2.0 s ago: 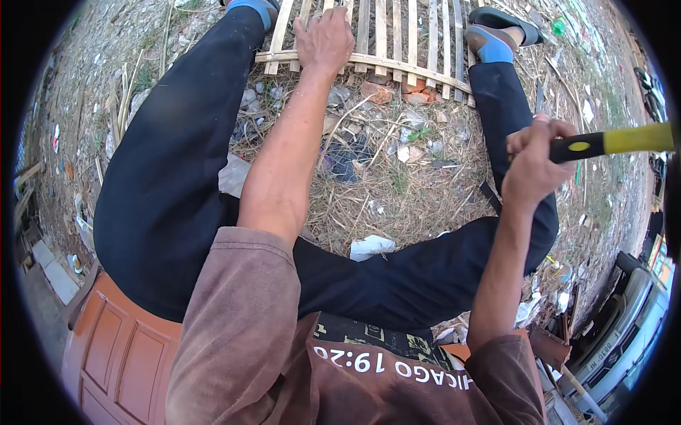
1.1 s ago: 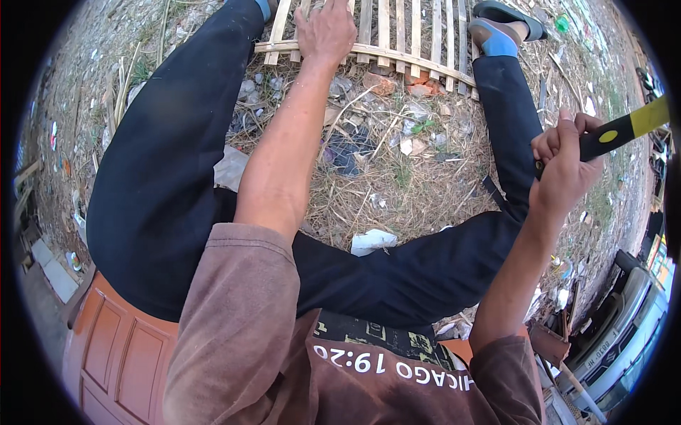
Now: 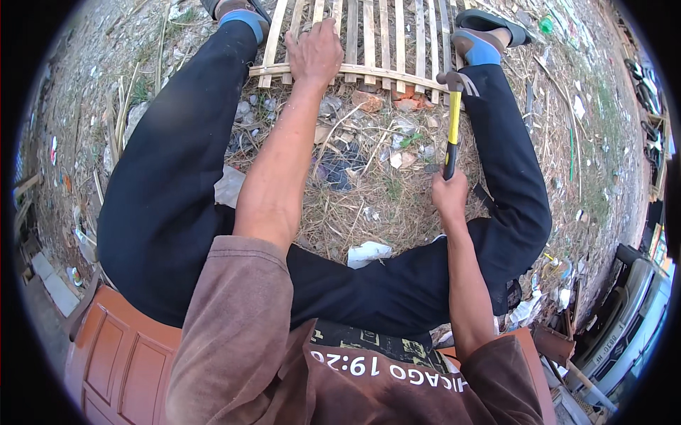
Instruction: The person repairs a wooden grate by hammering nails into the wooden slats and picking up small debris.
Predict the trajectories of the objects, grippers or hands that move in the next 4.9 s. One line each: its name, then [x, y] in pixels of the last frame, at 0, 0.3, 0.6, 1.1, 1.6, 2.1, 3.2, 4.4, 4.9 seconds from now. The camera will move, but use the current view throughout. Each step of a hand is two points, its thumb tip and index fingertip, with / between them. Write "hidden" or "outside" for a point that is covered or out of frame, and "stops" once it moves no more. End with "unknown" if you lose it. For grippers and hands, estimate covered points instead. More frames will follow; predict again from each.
claw hammer with yellow and black handle: [454, 120] [520, 98] [453, 147] [458, 166] [467, 179] [446, 169] [462, 169] [442, 161] [440, 166]
slatted wooden grate: [364, 40] [354, 40] [359, 19] [364, 11] [368, 5] [372, 12] stops
left hand: [332, 32]/[330, 23] [321, 35]/[318, 22] [337, 40]/[328, 28] [364, 84]/[348, 60] [375, 71]/[358, 45] outside [151, 206]/[143, 199] [158, 180]/[157, 175] [152, 182]/[151, 183]
right hand: [439, 170]/[440, 173] [459, 134]/[461, 139] [429, 199]/[432, 201] [418, 222]/[425, 224] [420, 226]/[427, 231] [407, 220]/[414, 226] [427, 202]/[434, 205] [419, 199]/[427, 206] [416, 202]/[423, 207]

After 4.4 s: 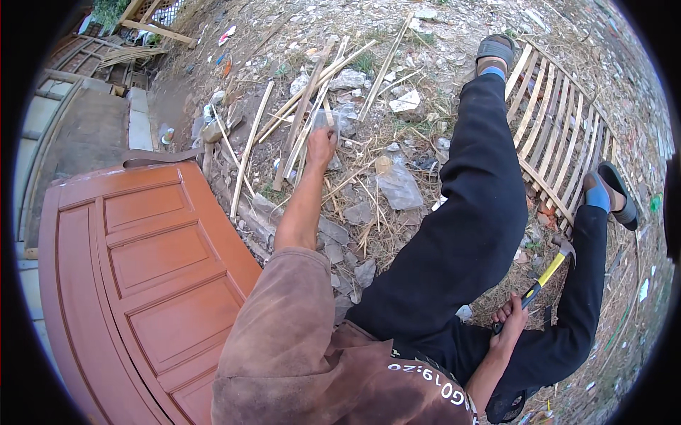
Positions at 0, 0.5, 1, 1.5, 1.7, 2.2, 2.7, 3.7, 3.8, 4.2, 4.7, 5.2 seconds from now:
claw hammer with yellow and black handle: [546, 274] [543, 277] [543, 276] [541, 288] [548, 292] [551, 294] [549, 290] [630, 247] [579, 237] [631, 257] [590, 250] [610, 245]
slatted wooden grate: [559, 127] [559, 127] [559, 127] [559, 127] [559, 127] [559, 127] [559, 127] [546, 151] [546, 151] [542, 156] [542, 159] [547, 154]
left hand: [333, 135]/[333, 131] [331, 133]/[327, 132] [321, 82]/[318, 94] [558, 25]/[551, 19] [620, 145]/[617, 135] [575, 205]/[570, 203] [583, 178]/[576, 180] [538, 164]/[533, 159] [540, 162]/[534, 157] [540, 160]/[534, 155] [536, 167]/[532, 158] [530, 179]/[525, 167]
right hand: [516, 292]/[517, 301] [512, 293]/[513, 300] [501, 295]/[501, 305] [503, 298]/[502, 309] [513, 298]/[511, 308] [519, 298]/[517, 306] [517, 297]/[515, 306] [583, 248]/[574, 261] [548, 252]/[545, 259] [583, 245]/[576, 256] [549, 261]/[548, 264] [568, 265]/[569, 272]

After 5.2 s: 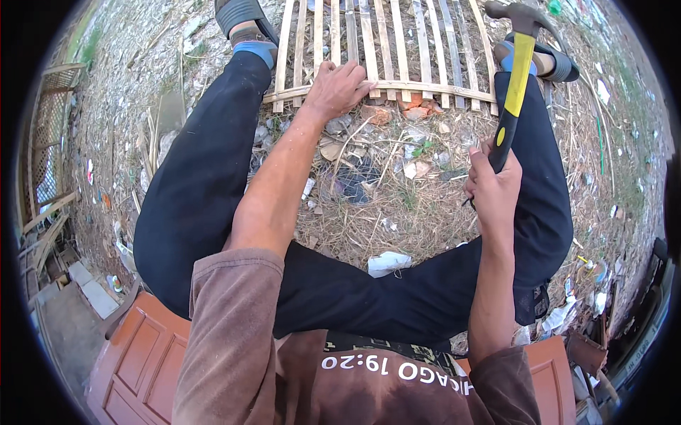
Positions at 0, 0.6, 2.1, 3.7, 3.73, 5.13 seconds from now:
claw hammer with yellow and black handle: [516, 87] [490, 147] [459, 158] [449, 157] [450, 158] [460, 92]
slatted wooden grate: [383, 45] [383, 39] outside outside outside [386, 41]
left hand: [373, 87]/[359, 79] [377, 85]/[357, 70] outside outside outside [352, 79]/[342, 77]
right hand: [473, 148]/[479, 156] [455, 198]/[462, 204] [432, 212]/[436, 218] [427, 213]/[428, 216] [428, 213]/[429, 216] [445, 157]/[444, 151]

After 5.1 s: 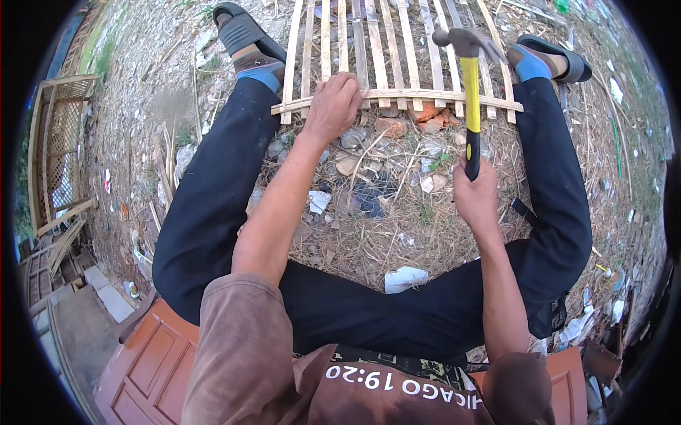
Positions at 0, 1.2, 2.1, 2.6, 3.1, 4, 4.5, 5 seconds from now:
claw hammer with yellow and black handle: [471, 101] [499, 63] [450, 130] [463, 114] [479, 82] [487, 138] [485, 188] [489, 216]
slatted wooden grate: [394, 51] [387, 64] [383, 55] [384, 52] [391, 59] [396, 47] [397, 39] [394, 35]
left hand: [362, 92]/[351, 91] [306, 84]/[299, 91] [283, 114]/[276, 117] [277, 109]/[264, 122] [274, 105]/[268, 117] [277, 103]/[265, 114] [277, 102]/[264, 115] [270, 97]/[263, 104]
right hand: [459, 169]/[458, 163] [463, 138]/[464, 135] [449, 191]/[449, 189] [456, 182]/[458, 181] [469, 156]/[471, 151] [458, 196]/[462, 197] [452, 245]/[457, 245] [447, 265]/[456, 266]

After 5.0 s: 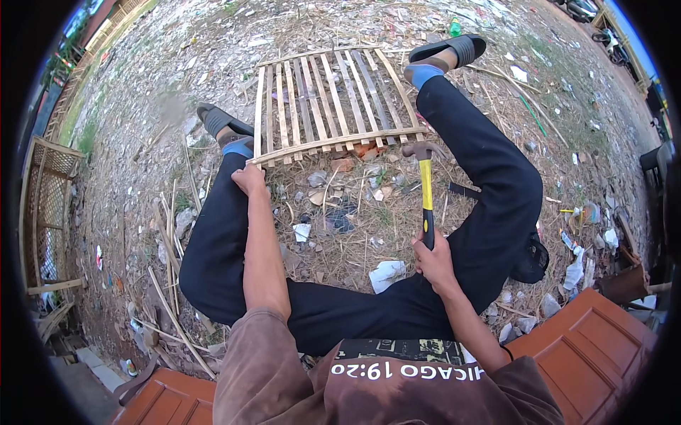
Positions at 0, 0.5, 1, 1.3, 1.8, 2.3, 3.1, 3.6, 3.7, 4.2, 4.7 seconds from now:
claw hammer with yellow and black handle: [427, 191] [415, 194] [412, 194] [406, 195] [418, 187] [424, 185] [412, 150] [406, 150] [403, 147] [391, 138] [396, 122]
slatted wooden grate: [332, 101] [327, 90] [330, 91] [318, 92] [321, 92] [325, 90] [324, 92] stops
left hand: [252, 161]/[247, 168] [249, 144]/[246, 149] [253, 140]/[249, 144] [242, 147]/[242, 150] [247, 146]/[245, 155] [328, 108]/[327, 115] [369, 125]/[365, 124] [370, 127]/[365, 124] stops
right hand: [412, 241]/[419, 240] [404, 242]/[410, 244] [401, 242]/[407, 243] [398, 241]/[403, 243] [406, 234]/[411, 234] [410, 228]/[417, 227] [401, 192]/[406, 194] [402, 192]/[403, 194] [401, 188]/[403, 189] [392, 174]/[398, 175] [392, 162]/[398, 167]

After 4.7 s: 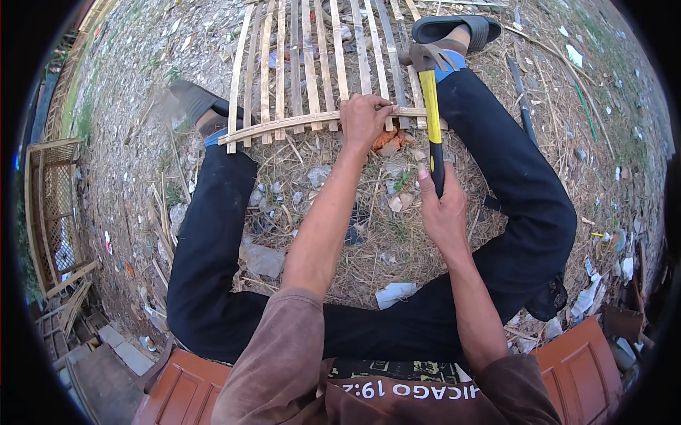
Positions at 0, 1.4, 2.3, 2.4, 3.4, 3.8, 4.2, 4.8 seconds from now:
claw hammer with yellow and black handle: [432, 115] [422, 127] [436, 127] [420, 139] [446, 90] [442, 108] [449, 120] [461, 99]
slatted wooden grate: [325, 58] [329, 60] [334, 71] [333, 73] [329, 95] [336, 88] [330, 88] [322, 66]
left hand: [397, 108]/[389, 108] [279, 111]/[270, 97] [273, 115]/[262, 115] [273, 114]/[262, 115] [272, 115]/[262, 116] [278, 116]/[266, 114] [277, 112]/[264, 108] [290, 128]/[268, 114]
right hand: [420, 175]/[428, 179] [423, 177]/[431, 176] [428, 177]/[436, 180] [422, 179]/[431, 183] [441, 151]/[449, 160] [436, 167]/[441, 170] [445, 163]/[449, 166] [450, 176]/[455, 177]

